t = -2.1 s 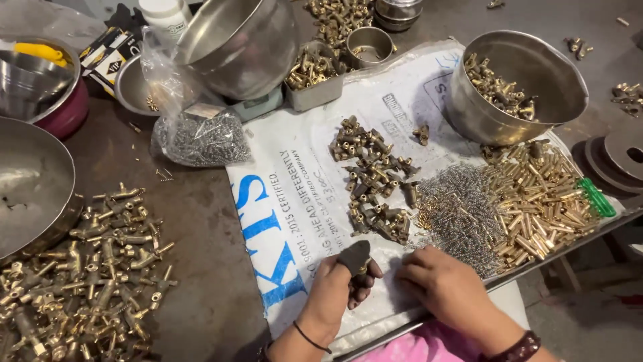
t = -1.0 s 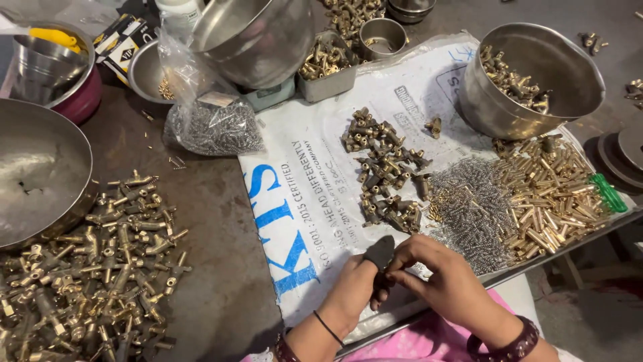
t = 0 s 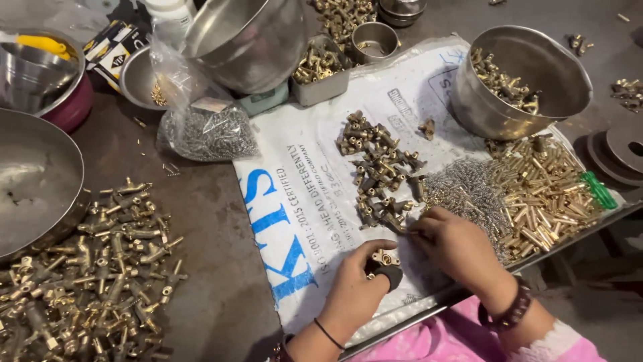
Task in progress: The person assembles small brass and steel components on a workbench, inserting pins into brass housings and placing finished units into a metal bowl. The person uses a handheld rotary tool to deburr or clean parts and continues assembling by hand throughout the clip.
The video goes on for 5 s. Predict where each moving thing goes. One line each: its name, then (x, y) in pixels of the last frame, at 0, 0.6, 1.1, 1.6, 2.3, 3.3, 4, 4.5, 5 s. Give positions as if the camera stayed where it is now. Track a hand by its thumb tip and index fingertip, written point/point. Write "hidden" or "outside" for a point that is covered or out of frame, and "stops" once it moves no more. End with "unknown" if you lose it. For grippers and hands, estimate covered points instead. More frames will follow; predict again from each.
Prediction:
handful of brass housings: (383, 261) (386, 264) (380, 263) (367, 254) (371, 259) (386, 263) (389, 268) (375, 278) (373, 271)
left hand: (389, 271)/(397, 250) (386, 284)/(396, 259) (388, 276)/(400, 260) (371, 273)/(388, 255) (374, 275)/(390, 257) (380, 284)/(387, 257) (386, 288)/(400, 270) (383, 253)/(394, 272) (373, 244)/(387, 268)
right hand: (415, 238)/(411, 226) (404, 266)/(402, 258) (530, 166)/(526, 155) (511, 174)/(518, 160) (501, 169)/(503, 162) (411, 248)/(398, 233) (411, 258)/(410, 240) (434, 269)/(430, 257) (413, 267)/(410, 256)

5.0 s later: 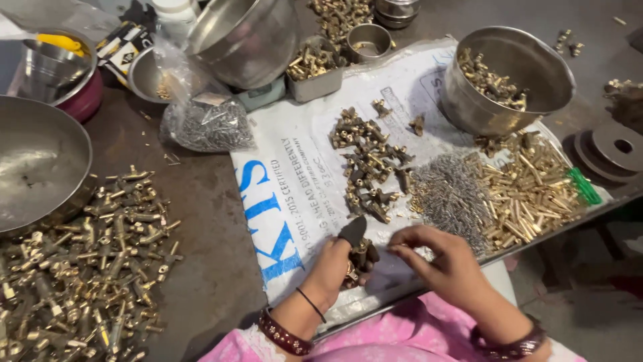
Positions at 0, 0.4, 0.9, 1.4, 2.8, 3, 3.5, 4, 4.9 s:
handful of brass housings: (360, 260) (360, 270) (360, 267) (355, 245) (365, 260) (365, 261) (373, 266) (366, 251) (376, 264)
left hand: (360, 235)/(373, 258) (359, 237)/(375, 249) (368, 242)/(376, 262) (362, 258)/(376, 245) (373, 267)/(379, 250) (372, 268)/(379, 251) (378, 273)/(384, 255) (368, 266)/(383, 251) (376, 278)/(387, 262)
right hand: (397, 256)/(395, 246) (379, 259)/(381, 248) (397, 207)/(393, 192) (416, 208)/(411, 195) (385, 259)/(382, 253) (383, 261)/(383, 254) (393, 263)/(393, 253) (508, 164)/(505, 155) (397, 249)/(389, 243)

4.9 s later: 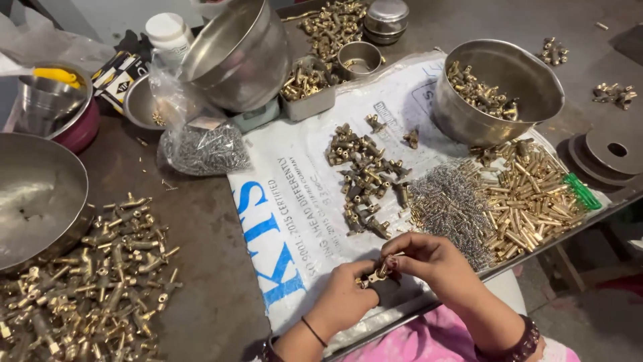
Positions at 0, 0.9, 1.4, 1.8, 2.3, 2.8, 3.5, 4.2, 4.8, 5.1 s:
handful of brass housings: (375, 278) (360, 280) (356, 284) (355, 285) (367, 282) (350, 265) (349, 261) (366, 264) (356, 255) (357, 257)
left hand: (376, 292)/(386, 275) (360, 268)/(377, 265) (356, 250)/(371, 271) (354, 256)/(371, 262) (380, 276)/(385, 273) (359, 263)/(368, 248) (366, 269)/(362, 254) (370, 276)/(372, 254) (361, 269)/(375, 250) (365, 266)/(375, 251)
right hand: (394, 262)/(386, 256) (416, 266)/(413, 255) (397, 260)/(394, 249) (372, 275)/(374, 264) (410, 194)/(414, 182) (400, 233)/(394, 223) (391, 217)/(374, 204) (372, 237)/(372, 223) (382, 246)/(379, 228) (390, 247)/(384, 230)

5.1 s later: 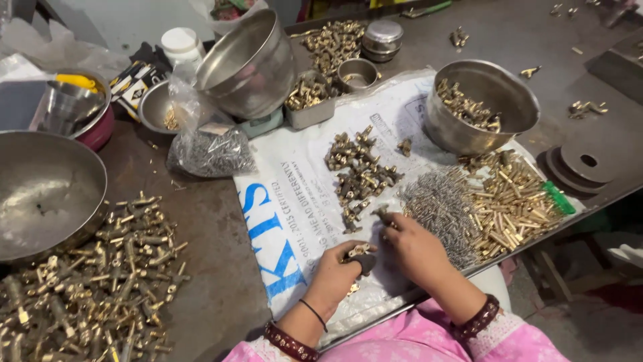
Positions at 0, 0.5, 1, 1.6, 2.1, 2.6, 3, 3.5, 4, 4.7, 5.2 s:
handful of brass housings: (358, 254) (356, 258) (360, 257) (356, 259) (356, 261) (363, 260) (365, 261) (348, 267) (337, 253) (343, 272) (351, 274)
left hand: (364, 264)/(375, 250) (363, 272)/(370, 254) (365, 270)/(376, 256) (365, 266)/(373, 262) (367, 266)/(373, 260) (370, 270)/(376, 259) (375, 272)/(379, 264) (355, 243)/(368, 252) (332, 218)/(346, 227) (341, 235)/(356, 242) (353, 242)/(367, 256)
right hand: (388, 246)/(383, 230) (379, 248)/(376, 237) (462, 189)/(459, 179) (481, 187)/(483, 179) (389, 250)/(381, 243) (399, 260)/(384, 244) (385, 247)/(379, 242) (408, 209)/(402, 201) (389, 218)/(386, 207) (361, 251)/(364, 242) (381, 247)/(381, 241)

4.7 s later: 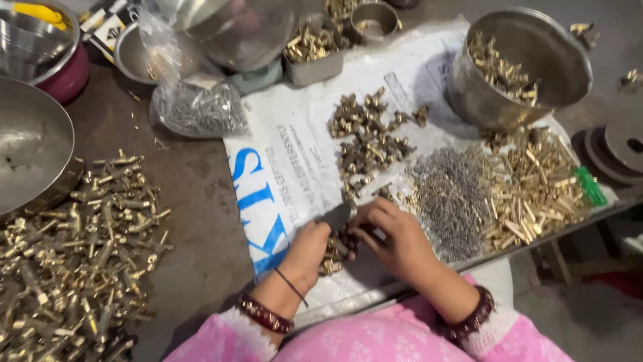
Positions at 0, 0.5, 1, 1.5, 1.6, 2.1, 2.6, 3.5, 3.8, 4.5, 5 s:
handful of brass housings: (336, 250) (344, 253) (341, 246) (343, 248) (335, 246) (339, 249) (343, 248) (173, 228) hidden hidden hidden
T-shaped brass housing: (385, 193) (385, 193) (385, 193) (385, 193) (385, 193) (385, 193) (385, 193) (389, 186) (389, 188) (391, 185) (376, 182)
left hand: (337, 211)/(353, 220) (350, 220)/(363, 235) (353, 214)/(364, 237) (353, 218)/(365, 238) (350, 218)/(361, 236) (352, 217)/(362, 238) (357, 215)/(368, 237) (155, 213)/(166, 214) (44, 251)/(11, 246) (318, 187)/(325, 167) (379, 203)/(386, 187)
right hand: (357, 233)/(361, 223) (380, 229)/(380, 222) unknown

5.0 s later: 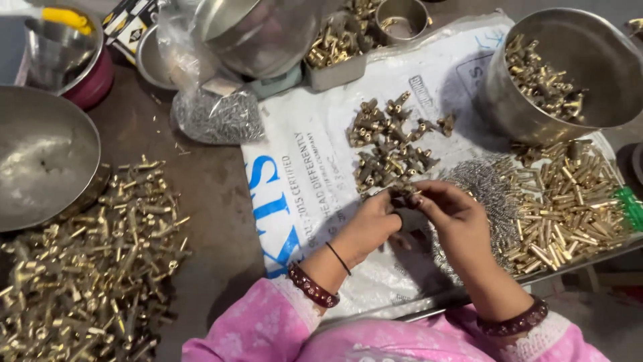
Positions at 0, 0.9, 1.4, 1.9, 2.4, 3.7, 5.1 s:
T-shaped brass housing: (404, 194) (388, 178) (284, 166) (372, 199) (398, 212) (408, 233) (388, 232)
left hand: (406, 217)/(415, 199) (397, 189)/(401, 173) (288, 188)/(306, 160) (376, 217)/(391, 201) (403, 226)/(412, 207) (409, 248)/(417, 233) (393, 199)/(403, 236)
right hand: (421, 200)/(417, 187) (458, 162)/(455, 152) (416, 182)/(424, 171) (416, 184)/(419, 177) (419, 202)/(418, 191) (429, 214)/(425, 209) (439, 197)/(440, 190)

